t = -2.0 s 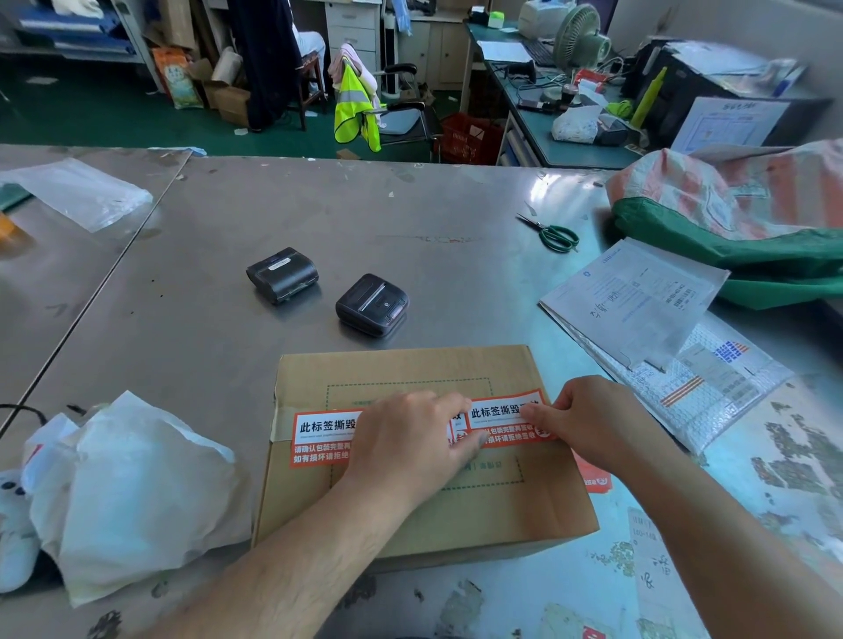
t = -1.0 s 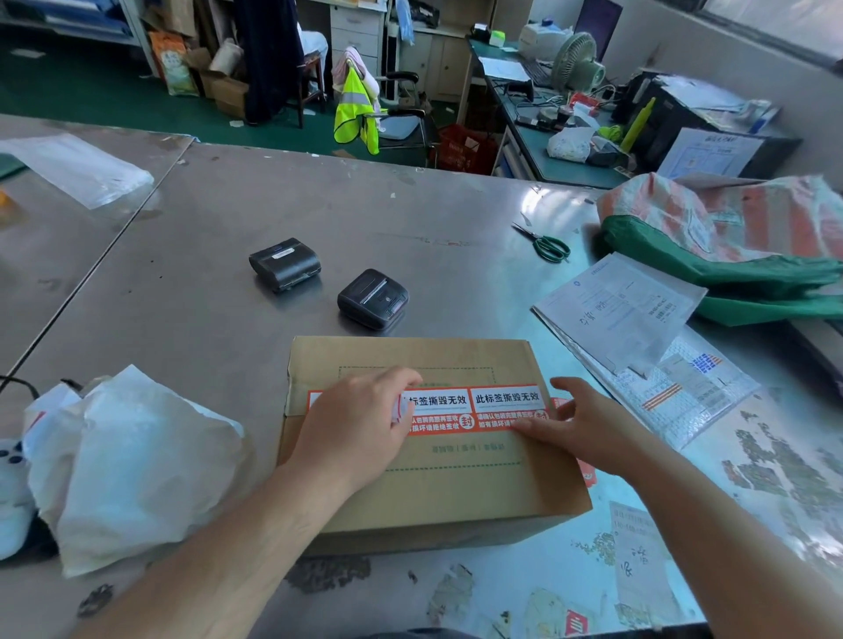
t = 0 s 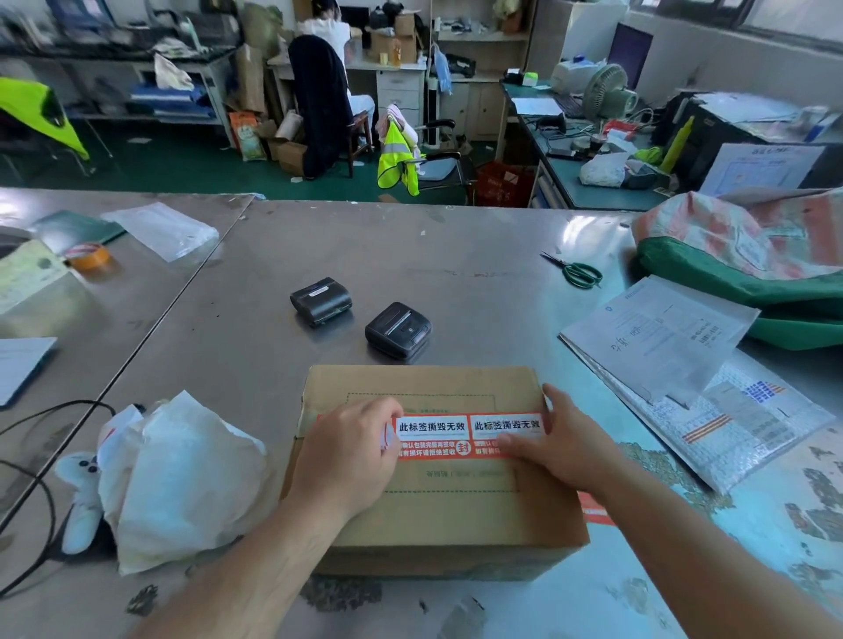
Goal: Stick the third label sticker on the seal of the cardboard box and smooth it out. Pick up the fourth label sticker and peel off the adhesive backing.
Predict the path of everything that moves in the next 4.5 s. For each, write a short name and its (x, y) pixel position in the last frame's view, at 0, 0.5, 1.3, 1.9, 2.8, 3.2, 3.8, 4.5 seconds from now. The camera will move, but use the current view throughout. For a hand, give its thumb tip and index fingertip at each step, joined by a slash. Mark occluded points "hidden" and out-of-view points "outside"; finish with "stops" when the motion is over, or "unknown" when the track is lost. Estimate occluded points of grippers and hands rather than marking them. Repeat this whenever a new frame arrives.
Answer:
red and white label sticker: hidden hidden (609, 447) (604, 442) (610, 459) (615, 464) (623, 463) (599, 400)
crumpled wad of sticker backing paper: (389, 436) (438, 454) (506, 452) (504, 452) (503, 451) (503, 455) (498, 451) (447, 426)
left hand: (394, 428)/(400, 423) (443, 450)/(451, 433) (507, 447)/(514, 442) (508, 445)/(515, 444) (506, 447)/(516, 447) (505, 449)/(515, 450) (505, 433)/(516, 435) (459, 399)/(484, 393)
right hand: (495, 437)/(538, 389) (519, 400)/(533, 402) (627, 471)/(635, 498) (599, 447)/(612, 480) (613, 470)/(619, 486) (611, 471)/(615, 474) (637, 464)/(625, 477) (602, 421)/(607, 405)

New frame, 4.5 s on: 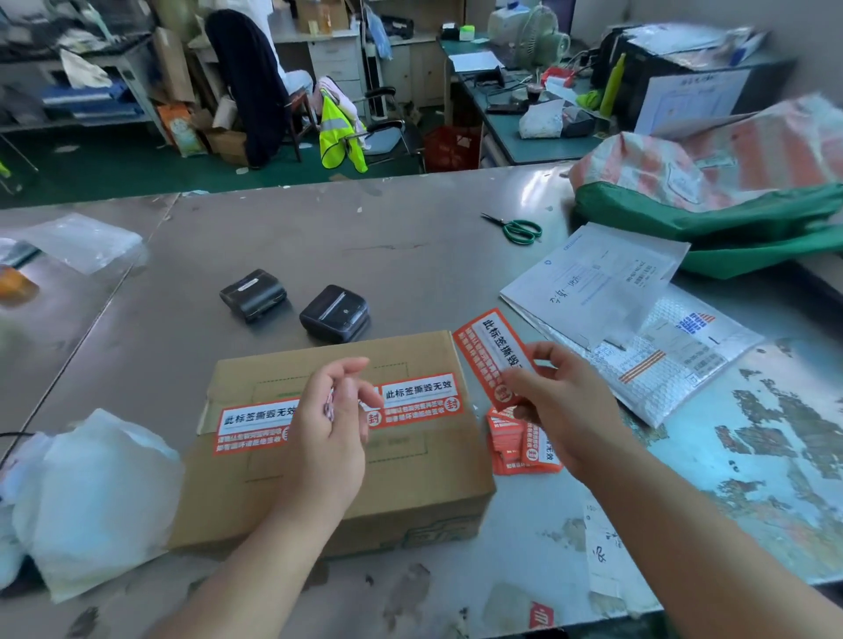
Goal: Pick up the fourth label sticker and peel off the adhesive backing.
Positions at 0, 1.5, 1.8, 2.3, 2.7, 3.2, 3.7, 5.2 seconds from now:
red and white label sticker: (497, 356) (206, 424) (170, 422) (152, 416) (147, 418) (142, 413) (158, 403) (209, 394)
crumpled wad of sticker backing paper: (332, 406) (110, 436) (120, 423) (97, 427) (95, 426) (88, 424) (116, 421) (191, 403)
left hand: (344, 377)/(369, 367) (151, 401)/(173, 420) (158, 388)/(180, 412) (142, 391)/(150, 423) (145, 391)/(147, 423) (121, 395)/(157, 413) (158, 397)/(175, 413) (222, 387)/(238, 397)
right hand: (503, 376)/(506, 359) (252, 405)/(271, 381) (188, 420)/(193, 419) (179, 400)/(186, 407) (170, 400)/(179, 403) (177, 396)/(178, 403) (177, 392)/(187, 400) (217, 374)/(216, 405)

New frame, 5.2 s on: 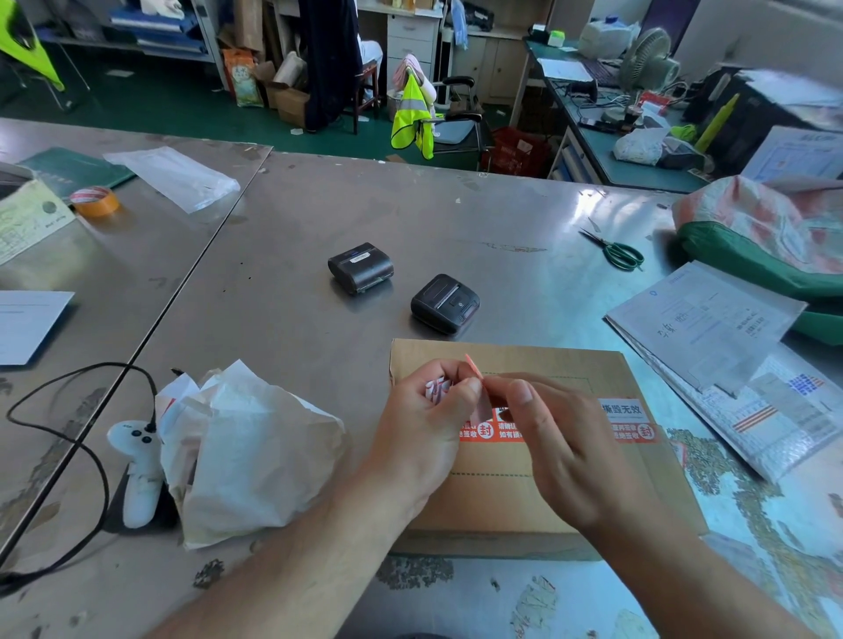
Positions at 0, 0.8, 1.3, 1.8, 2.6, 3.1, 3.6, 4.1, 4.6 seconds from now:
red and white label sticker: (477, 386) (486, 386) (487, 384) (485, 399) (487, 373) (486, 385) (493, 384) (500, 386) (515, 377)
crumpled wad of sticker backing paper: (436, 389) (442, 386) (441, 389) (437, 379) (438, 377) (452, 391) (427, 384) (425, 384) (340, 359)
white backing sheet with red border: hidden hidden hidden hidden hidden hidden (477, 377) (467, 383) (401, 369)
left hand: (480, 380)/(482, 391) (491, 380)/(500, 383) (497, 382)/(501, 389) (485, 369)/(484, 380) (494, 378)/(499, 375) (500, 383)/(485, 404) (484, 396)/(476, 393) (490, 365)/(476, 386) (366, 371)/(365, 356)
right hand: (520, 373)/(473, 398) (526, 383)/(488, 401) (523, 397)/(489, 366) (535, 367)/(479, 375) (524, 382)/(486, 364) (515, 362)/(476, 386) (524, 377)/(506, 396) (519, 366)/(517, 392) (553, 367)/(548, 376)

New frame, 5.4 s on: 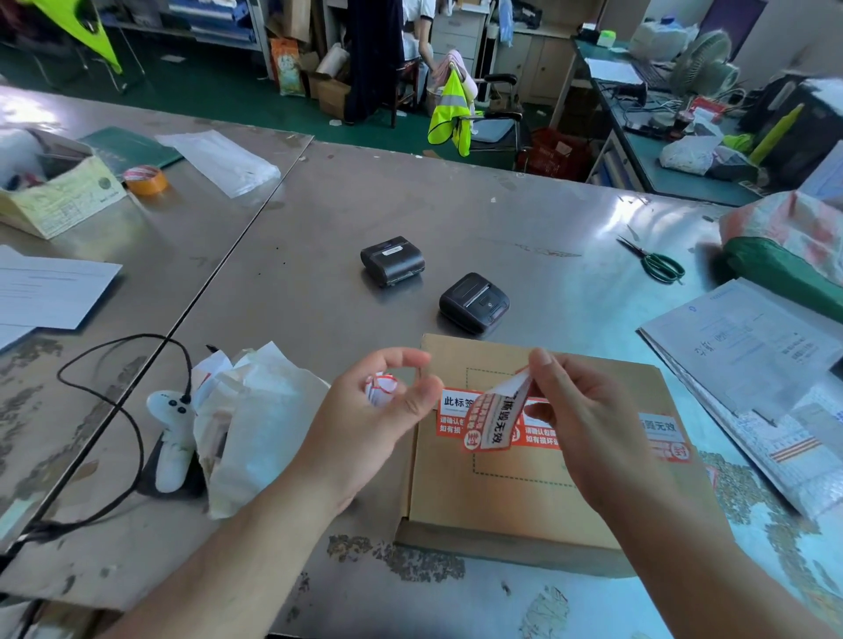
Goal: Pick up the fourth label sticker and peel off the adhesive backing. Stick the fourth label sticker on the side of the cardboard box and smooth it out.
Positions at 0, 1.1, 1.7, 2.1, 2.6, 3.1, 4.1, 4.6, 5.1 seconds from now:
red and white label sticker: (498, 414) (427, 401) (413, 404) (415, 403) (416, 402) (417, 401) (417, 407) (421, 407) (425, 408)
crumpled wad of sticker backing paper: (379, 387) (365, 409) (359, 410) (360, 408) (363, 408) (364, 407) (363, 426) (367, 435) hidden
left hand: (442, 375)/(434, 364) (410, 396)/(401, 423) (398, 397)/(393, 421) (398, 394)/(393, 420) (399, 395)/(393, 421) (399, 395)/(394, 417) (401, 404)/(415, 424) (408, 413)/(400, 444) (414, 355)/(425, 403)
right hand: (538, 345)/(509, 388) (468, 398)/(470, 388) (456, 416)/(462, 398) (453, 418)/(461, 400) (441, 422)/(452, 394) (431, 427)/(450, 387) (431, 364)/(469, 366) stops

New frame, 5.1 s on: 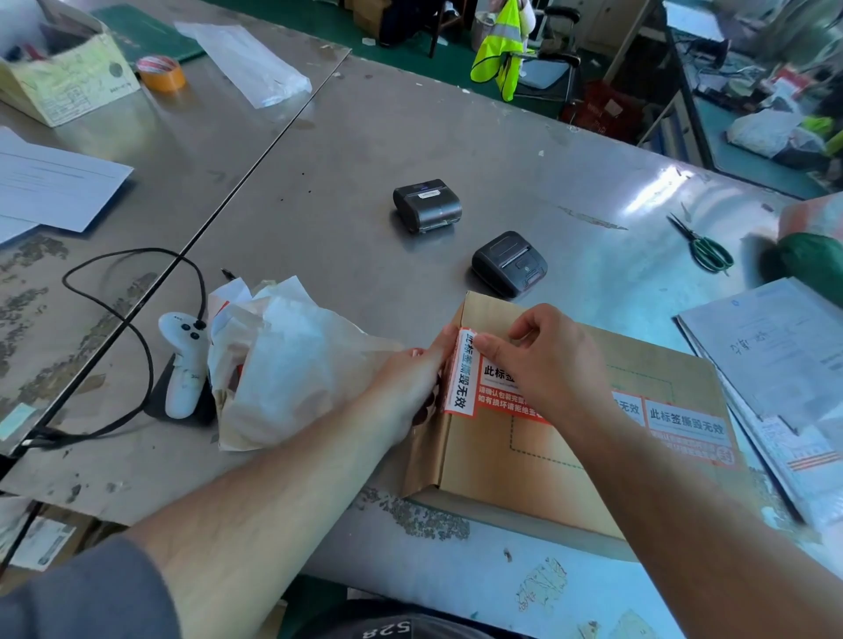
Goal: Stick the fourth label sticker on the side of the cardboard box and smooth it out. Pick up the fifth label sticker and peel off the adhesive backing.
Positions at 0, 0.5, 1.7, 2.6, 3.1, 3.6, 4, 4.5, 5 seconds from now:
red and white label sticker: hidden hidden hidden (769, 513) (725, 491) (721, 492) (745, 503) outside outside
crumpled wad of sticker backing paper: hidden hidden (397, 415) (741, 451) (718, 440) (717, 436) (719, 437) (795, 438) (769, 460)
left hand: (459, 315)/(458, 366) (441, 354)/(455, 399) (460, 386)/(427, 421) (775, 452)/(747, 455) (742, 429)/(736, 442) (744, 427)/(733, 441) (751, 429)/(736, 442) outside/(821, 434) (834, 485)/(804, 472)
right hand: (476, 328)/(514, 338) (465, 316)/(512, 336) (508, 386)/(532, 377) (806, 523)/(833, 569) (701, 496)/(735, 481) (702, 489)/(724, 483) (735, 475)/(734, 500) outside outside

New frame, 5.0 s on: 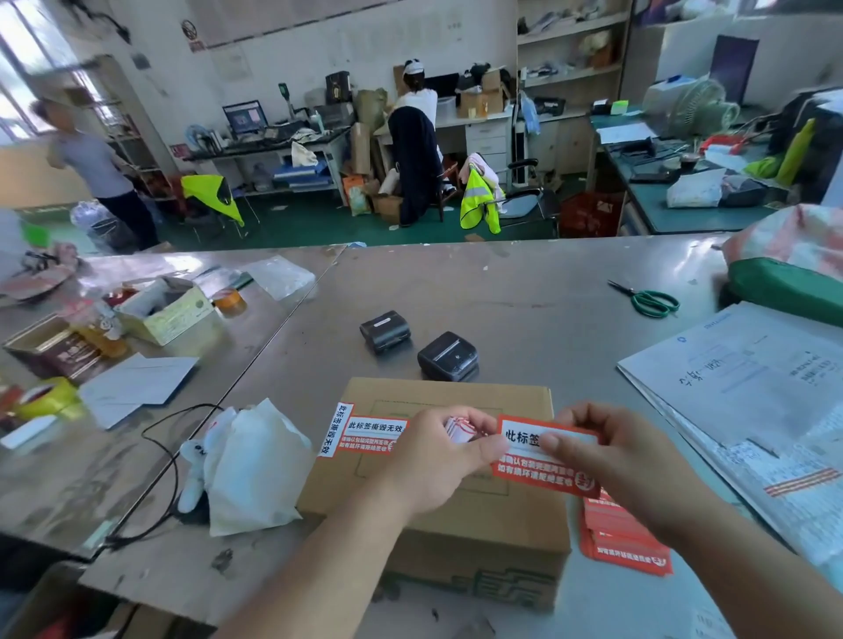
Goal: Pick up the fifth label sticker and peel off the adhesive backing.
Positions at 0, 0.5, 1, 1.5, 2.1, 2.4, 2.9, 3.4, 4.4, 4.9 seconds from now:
red and white label sticker: (547, 456) (556, 444) (577, 450) (615, 469) (632, 486) (649, 488) (648, 497) (646, 492) (655, 480) (656, 468)
crumpled wad of sticker backing paper: (460, 430) (477, 430) (524, 437) (554, 445) (566, 458) (573, 463) (580, 469) (583, 466) (582, 456) (599, 457)
left hand: (508, 438)/(500, 436) (525, 424)/(511, 453) (572, 429)/(560, 451) (602, 439)/(594, 461) (622, 465)/(606, 479) (631, 459)/(636, 477) (650, 489)/(639, 489) (650, 483)/(632, 481) (636, 466)/(633, 472) (649, 467)/(647, 469)
right hand: (539, 443)/(552, 446) (576, 430)/(580, 436) (613, 461)/(575, 453) (662, 460)/(602, 453) (676, 472)/(613, 464) (694, 478)/(627, 463) (697, 487)/(630, 477) (694, 485)/(629, 475) (689, 465)/(634, 468) (702, 465)/(653, 502)

